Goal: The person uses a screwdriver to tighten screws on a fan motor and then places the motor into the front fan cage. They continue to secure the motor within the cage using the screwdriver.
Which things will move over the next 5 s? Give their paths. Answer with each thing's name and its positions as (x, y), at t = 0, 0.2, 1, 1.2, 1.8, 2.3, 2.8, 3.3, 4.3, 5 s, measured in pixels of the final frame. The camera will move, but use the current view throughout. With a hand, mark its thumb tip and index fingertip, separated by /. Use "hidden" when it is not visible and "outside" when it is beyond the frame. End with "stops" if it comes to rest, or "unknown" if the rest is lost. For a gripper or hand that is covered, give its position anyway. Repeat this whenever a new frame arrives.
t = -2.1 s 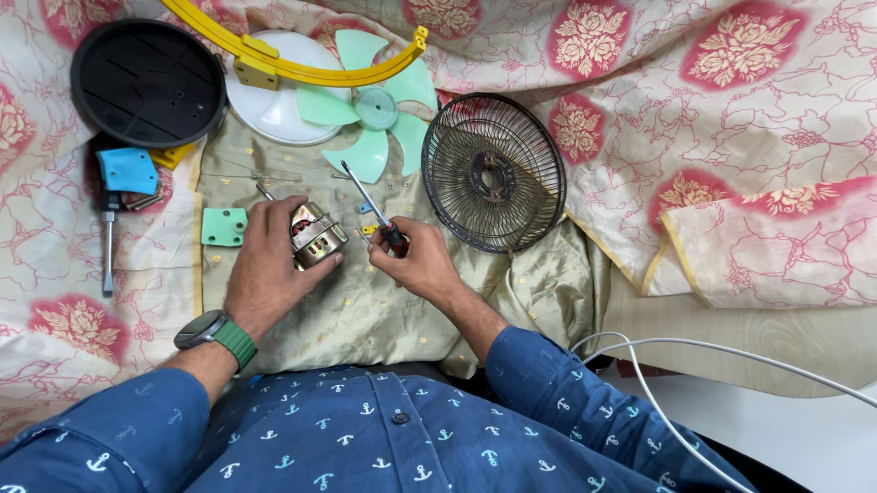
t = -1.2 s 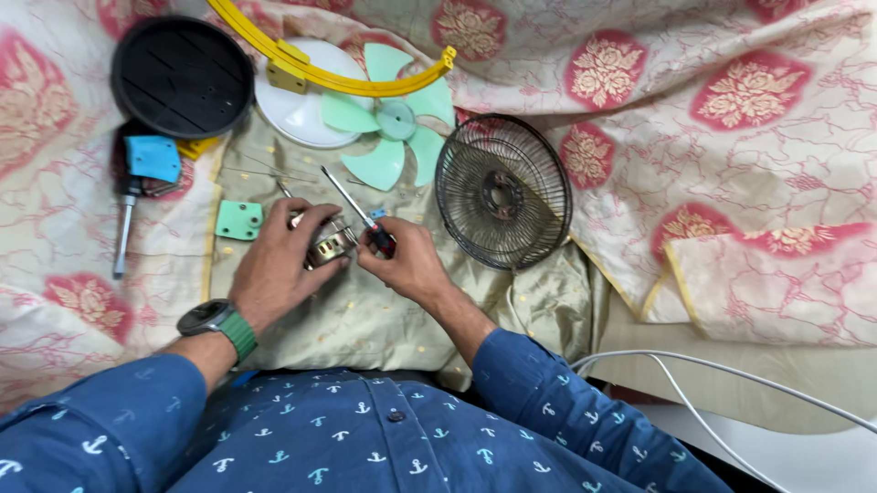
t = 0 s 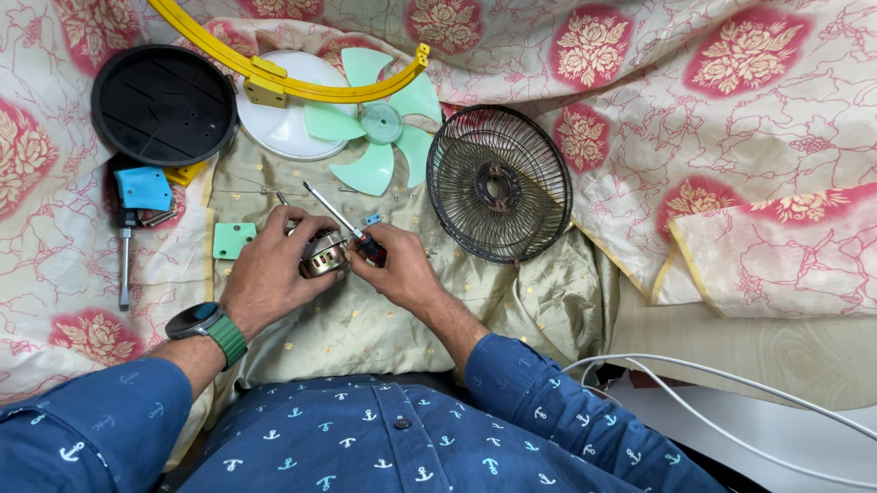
metal fan motor: (318, 252) (319, 251) (328, 252) (328, 252) (314, 246) (304, 239) (307, 240) (301, 240) stops
screwdriver with red and black handle: (356, 234) (356, 234) (375, 237) (373, 240) (425, 233) (423, 240) (406, 251) (396, 224) (358, 223) (357, 219)
left hand: (336, 275)/(331, 226) (337, 275)/(330, 225) (342, 282)/(345, 227) (330, 285)/(348, 232) (282, 264)/(352, 215) (310, 263)/(306, 198) (309, 264)/(317, 207) stops
right hand: (349, 252)/(363, 249) (351, 250)/(367, 247) (349, 254)/(357, 259) (347, 259)/(357, 263) (405, 236)/(407, 244) (412, 250)/(415, 244) (398, 262)/(411, 255) (365, 240)/(363, 238) (329, 241)/(330, 242) (329, 241)/(331, 240)

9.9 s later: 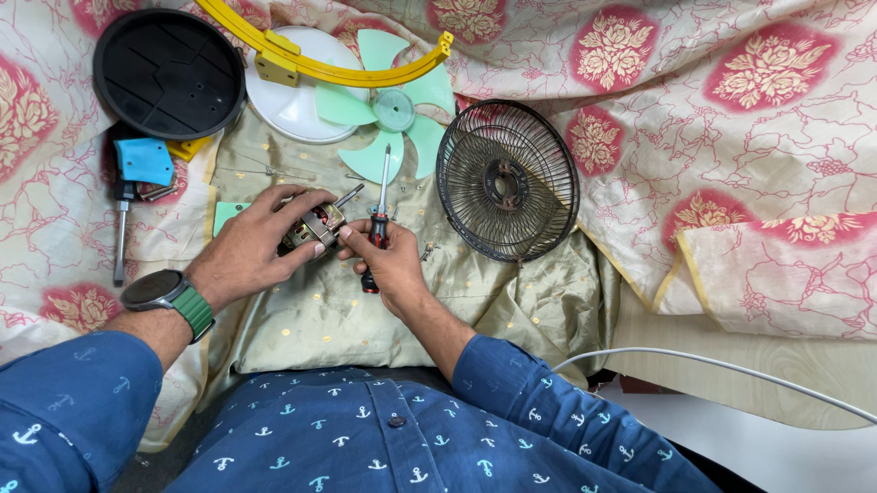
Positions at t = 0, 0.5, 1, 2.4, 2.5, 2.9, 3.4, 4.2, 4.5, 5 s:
metal fan motor: (314, 226) (313, 228) (309, 230) (306, 230) (305, 230) (306, 231) (308, 231) (310, 226) (312, 230) (323, 200)
screwdriver with red and black handle: (380, 216) (378, 221) (375, 224) (378, 231) (382, 230) (382, 232) (382, 231) (388, 232) (401, 238) (388, 238)
left hand: (318, 248)/(329, 195) (319, 250)/(327, 195) (314, 253)/(324, 197) (310, 254)/(318, 198) (310, 254)/(318, 197) (311, 252)/(320, 197) (311, 252)/(320, 198) (307, 260)/(317, 198) (299, 264)/(329, 196) (337, 224)/(303, 175)
right hand: (345, 232)/(347, 232) (359, 216)/(349, 238) (353, 234)/(344, 235) (358, 242)/(339, 238) (360, 242)/(340, 238) (360, 243)/(339, 238) (360, 245)/(342, 243) (364, 245)/(354, 244) (378, 251)/(370, 249) (386, 256)/(376, 244)

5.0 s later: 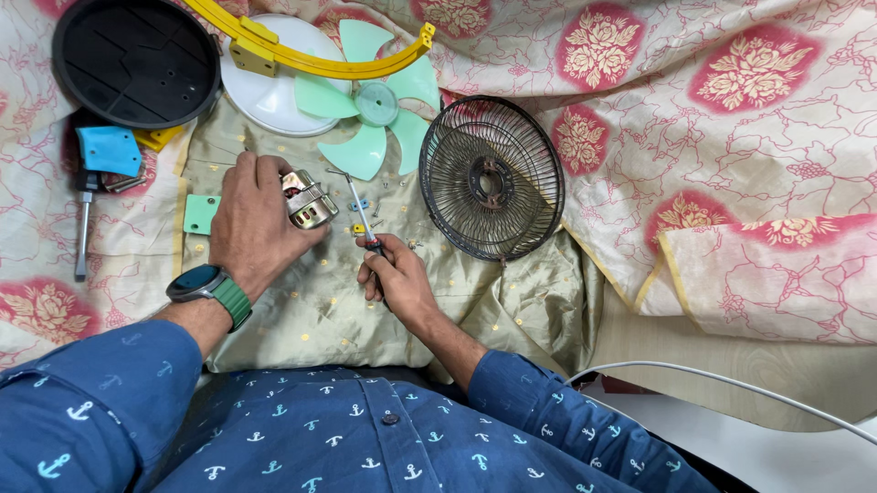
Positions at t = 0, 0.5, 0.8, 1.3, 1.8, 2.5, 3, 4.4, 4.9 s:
metal fan motor: (304, 200) (298, 201) (293, 201) (289, 205) (285, 206) (286, 206) (286, 206) (283, 205) (279, 204)
screwdriver with red and black handle: (371, 238) (367, 247) (364, 245) (359, 245) stops
left hand: (319, 224)/(283, 174) (319, 230)/(303, 169) (317, 228)/(301, 179) (313, 226)/(295, 184) (312, 227)/(291, 185) (309, 229)/(286, 163) (309, 227)/(292, 168) (307, 224)/(293, 179) (303, 224)/(295, 180)
right hand: (370, 256)/(359, 244) (368, 269)/(379, 246) (365, 267)/(375, 242) (361, 266)/(370, 241) (361, 268)/(377, 257) (362, 278)/(376, 262) (368, 267)/(371, 259) (360, 268)/(367, 238) (359, 264)/(365, 236)

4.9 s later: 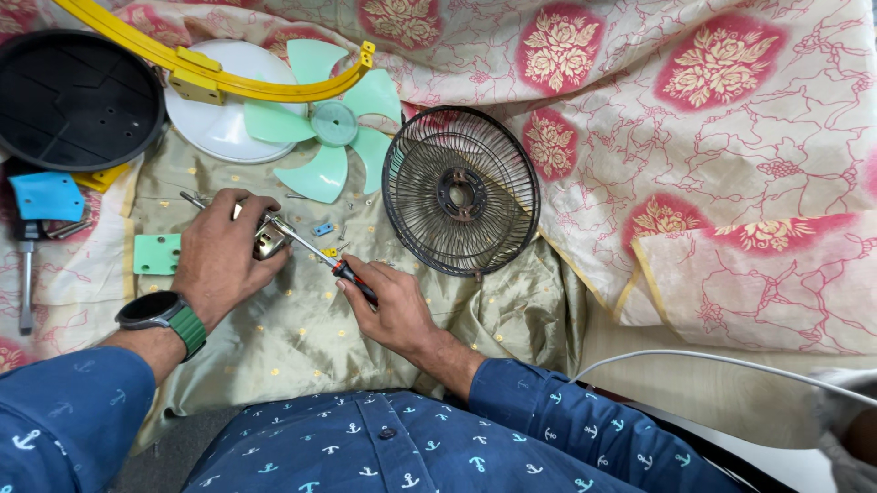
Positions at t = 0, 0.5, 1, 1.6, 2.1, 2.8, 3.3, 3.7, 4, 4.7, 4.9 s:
metal fan motor: (258, 231) (259, 229) (264, 231) (267, 235) (273, 233) stops
left hand: (284, 250)/(273, 207) (283, 250)/(274, 204) (286, 251)/(275, 211) (293, 265)/(282, 219) (286, 264)/(286, 211) stops
right hand: (342, 285)/(346, 257) (341, 282)/(343, 264) (343, 282)/(351, 263) (351, 287)/(358, 260) (353, 283)/(359, 259) (364, 279)/(366, 254) (358, 280)/(363, 256) (359, 280)/(367, 256) (356, 282)/(349, 245) (354, 279)/(344, 246) (352, 281)/(342, 248)

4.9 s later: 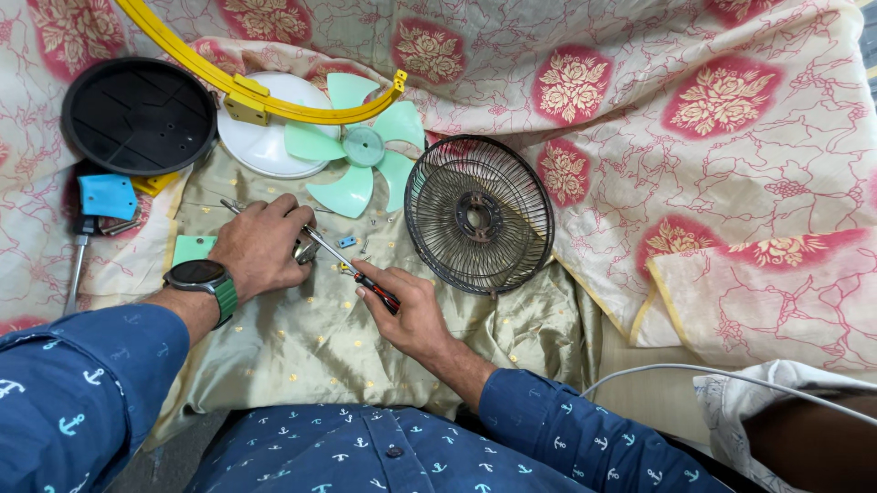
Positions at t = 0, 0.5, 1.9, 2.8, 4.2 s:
left hand: (299, 266)/(305, 227) (316, 265)/(307, 228) (316, 264)/(309, 220) (312, 263)/(311, 219) (328, 257)/(257, 194)
right hand: (361, 292)/(354, 259) (360, 289)/(366, 260) (364, 286)/(369, 267) (367, 284)/(372, 261) (368, 282)/(373, 259)

